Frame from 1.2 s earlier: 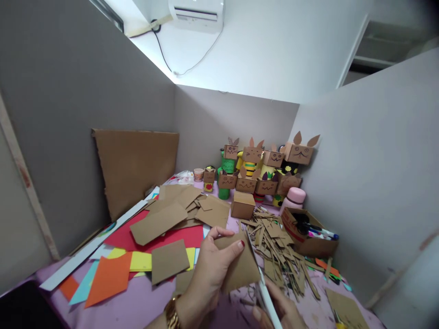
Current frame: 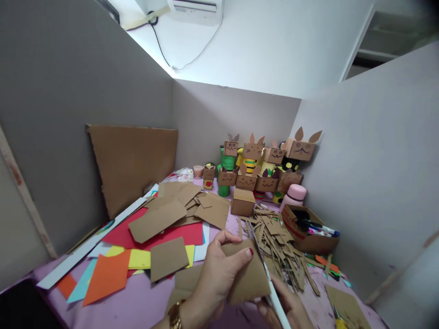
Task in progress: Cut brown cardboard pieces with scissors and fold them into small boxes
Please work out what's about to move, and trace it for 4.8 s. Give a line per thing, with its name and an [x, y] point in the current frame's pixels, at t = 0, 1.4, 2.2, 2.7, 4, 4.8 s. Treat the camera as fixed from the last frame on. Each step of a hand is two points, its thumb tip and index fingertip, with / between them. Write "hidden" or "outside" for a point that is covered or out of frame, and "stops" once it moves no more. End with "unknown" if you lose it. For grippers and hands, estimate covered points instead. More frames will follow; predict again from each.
white-handled scissors: [269, 281] [261, 259] [243, 276] [263, 281] stops
small brown cardboard square: [245, 272] [241, 262] [223, 258] [231, 282] [241, 276] [237, 289]
left hand: [252, 249]/[235, 244] [238, 245]/[231, 238] [219, 248]/[208, 234] [225, 265]/[221, 245] [234, 280]/[226, 245] [242, 289]/[242, 278]
right hand: [262, 300]/[252, 273] [256, 283]/[251, 271] [257, 294]/[249, 281] [247, 294]/[241, 309] [260, 281]/[252, 296] [256, 288]/[254, 305]

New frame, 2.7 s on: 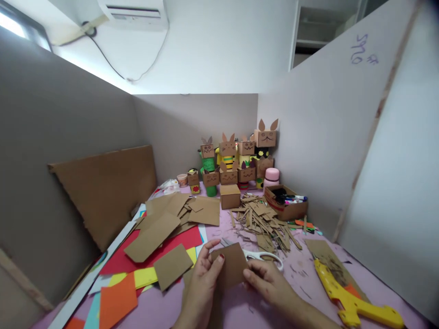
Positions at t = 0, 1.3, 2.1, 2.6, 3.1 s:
white-handled scissors: [254, 256] [254, 256] [254, 256] [242, 257] [240, 259]
small brown cardboard square: [230, 265] [237, 257] [236, 269] [208, 255] [200, 254]
left hand: [222, 253]/[216, 239] [231, 261]/[220, 238] [238, 266]/[238, 259] [208, 253]/[203, 252] [201, 251]/[195, 251]
right hand: [244, 268]/[243, 284] [251, 255]/[249, 269] [249, 261]/[252, 276] [258, 281]/[248, 265] [266, 278]/[252, 258]

